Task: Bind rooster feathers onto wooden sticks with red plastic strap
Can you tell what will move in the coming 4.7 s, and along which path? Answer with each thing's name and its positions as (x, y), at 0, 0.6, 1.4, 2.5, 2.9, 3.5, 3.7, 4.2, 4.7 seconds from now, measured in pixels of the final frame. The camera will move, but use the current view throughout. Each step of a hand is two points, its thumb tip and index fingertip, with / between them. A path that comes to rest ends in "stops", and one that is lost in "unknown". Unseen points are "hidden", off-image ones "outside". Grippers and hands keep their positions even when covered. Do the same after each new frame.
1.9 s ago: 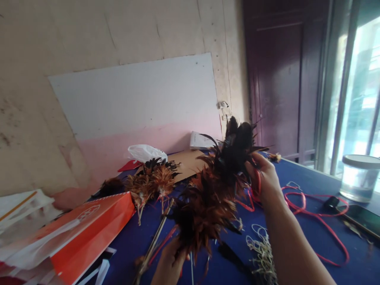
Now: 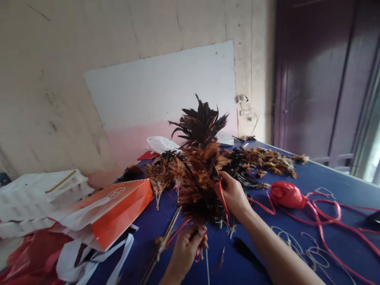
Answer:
black and brown feather duster: (201, 168) (212, 171) (227, 180) (225, 179) (181, 164) (171, 167) (179, 169) (188, 168) (206, 172)
red-handled scissors: (221, 190) (236, 180) (260, 173) (285, 167) (250, 188) (202, 216) (205, 211) (214, 199) (229, 188)
left hand: (205, 229)/(207, 232) (207, 232)/(209, 238) (207, 235)/(205, 241) (194, 226)/(196, 225) (187, 220)/(188, 226) (185, 220)/(186, 222) (189, 221)/(192, 225) (194, 225)/(196, 235) (202, 232)/(203, 242)
right hand: (217, 184)/(213, 176) (227, 174)/(226, 169) (253, 166)/(250, 157) (270, 157)/(268, 152) unknown

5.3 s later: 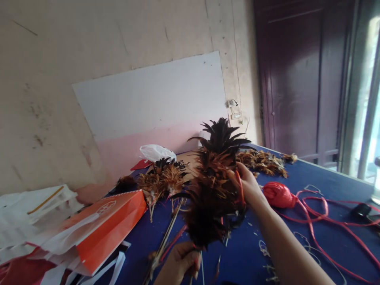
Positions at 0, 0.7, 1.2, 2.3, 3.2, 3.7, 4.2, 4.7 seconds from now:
black and brown feather duster: (213, 184) (171, 176) (158, 177) (191, 180) (215, 192) (225, 198) (233, 203) (206, 180)
red-handled scissors: (239, 182) (227, 199) (198, 226) (215, 199) (245, 181) (266, 177) (286, 182) (279, 169)
left hand: (201, 250)/(198, 267) (178, 238)/(181, 243) (171, 241)/(177, 236) (189, 249)/(189, 255) (195, 263)/(193, 272) (199, 268)/(197, 274) unknown
right hand: (224, 170)/(225, 166) (215, 197)/(214, 190) (189, 231)/(189, 223) (203, 193)/(200, 186) (230, 168)/(227, 170) (248, 162)/(245, 163) (263, 158)/(258, 160) (260, 164)/(261, 155)

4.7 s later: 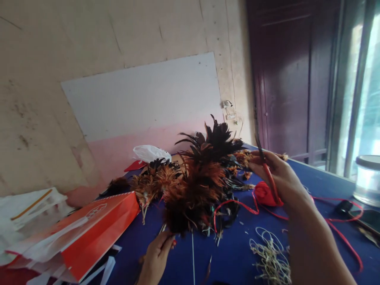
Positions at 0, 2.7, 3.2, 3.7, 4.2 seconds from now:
black and brown feather duster: (199, 180) (201, 194) (194, 182) (205, 188) (215, 192)
red-handled scissors: (267, 169) (261, 166) (262, 170) (265, 178) (266, 183)
left hand: (174, 236)/(176, 236) (161, 234)/(163, 229) (170, 237)/(173, 239) (183, 246)/(179, 263) unknown
right hand: (249, 164)/(251, 155) (255, 168)/(254, 158) (247, 167)/(244, 159) (245, 171)/(240, 161) (248, 166)/(242, 157)

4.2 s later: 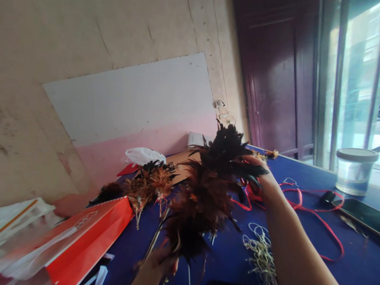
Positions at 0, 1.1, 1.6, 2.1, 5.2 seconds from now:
black and brown feather duster: (207, 192) (135, 178) (147, 181) (151, 181) hidden
red-handled scissors: (254, 180) (208, 213) (194, 226) (189, 223) (216, 185)
right hand: (237, 164)/(232, 156) (201, 215)/(194, 211) (193, 221)/(184, 218) (188, 217)/(179, 208) (204, 180)/(202, 172)

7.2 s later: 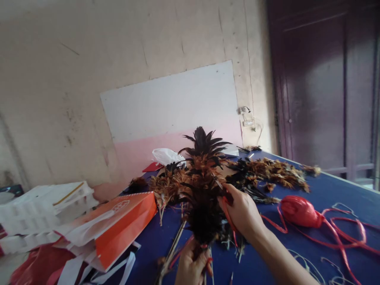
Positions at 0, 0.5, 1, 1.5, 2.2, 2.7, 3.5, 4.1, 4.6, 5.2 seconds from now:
black and brown feather duster: (203, 187) (208, 187) (217, 188) (215, 188) (174, 178) (196, 180) (222, 191) (208, 185) (181, 177) (194, 177)
red-handled scissors: (226, 206) (240, 196) (254, 189) (256, 190) (218, 230) (222, 210) (248, 194) (255, 193) (230, 229) (225, 210)
left hand: (211, 246)/(210, 247) (212, 249)/(211, 246) (214, 255)/(211, 244) (209, 248)/(207, 245) (192, 236)/(195, 245) (205, 244)/(206, 256) (215, 255)/(215, 270) (208, 246)/(207, 261) (194, 239)/(195, 252) (203, 245)/(205, 255)
right hand: (224, 198)/(220, 186) (232, 188)/(231, 178) (244, 184)/(241, 173) (244, 183)/(242, 174) (220, 225)/(210, 215) (219, 204)/(212, 193) (239, 186)/(236, 174) (244, 188)/(241, 177) (228, 226)/(217, 216) (213, 203)/(213, 202)

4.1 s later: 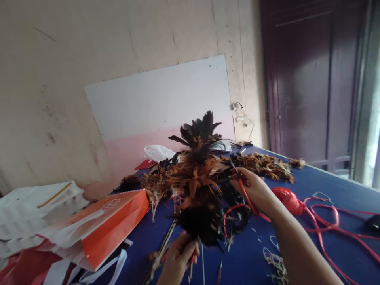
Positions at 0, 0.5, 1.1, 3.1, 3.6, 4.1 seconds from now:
black and brown feather duster: (199, 180) (172, 173) (185, 173) (232, 201) (236, 201) (197, 181)
red-handled scissors: (243, 187) (219, 221) (214, 204) (276, 176) (292, 174) hidden
left hand: (198, 240)/(197, 253) (184, 234)/(186, 246) (193, 239)/(195, 248) unknown
right hand: (233, 182)/(231, 172) (217, 219)/(207, 210) (202, 198)/(203, 197) (261, 163)/(258, 163) (275, 158)/(269, 158) unknown

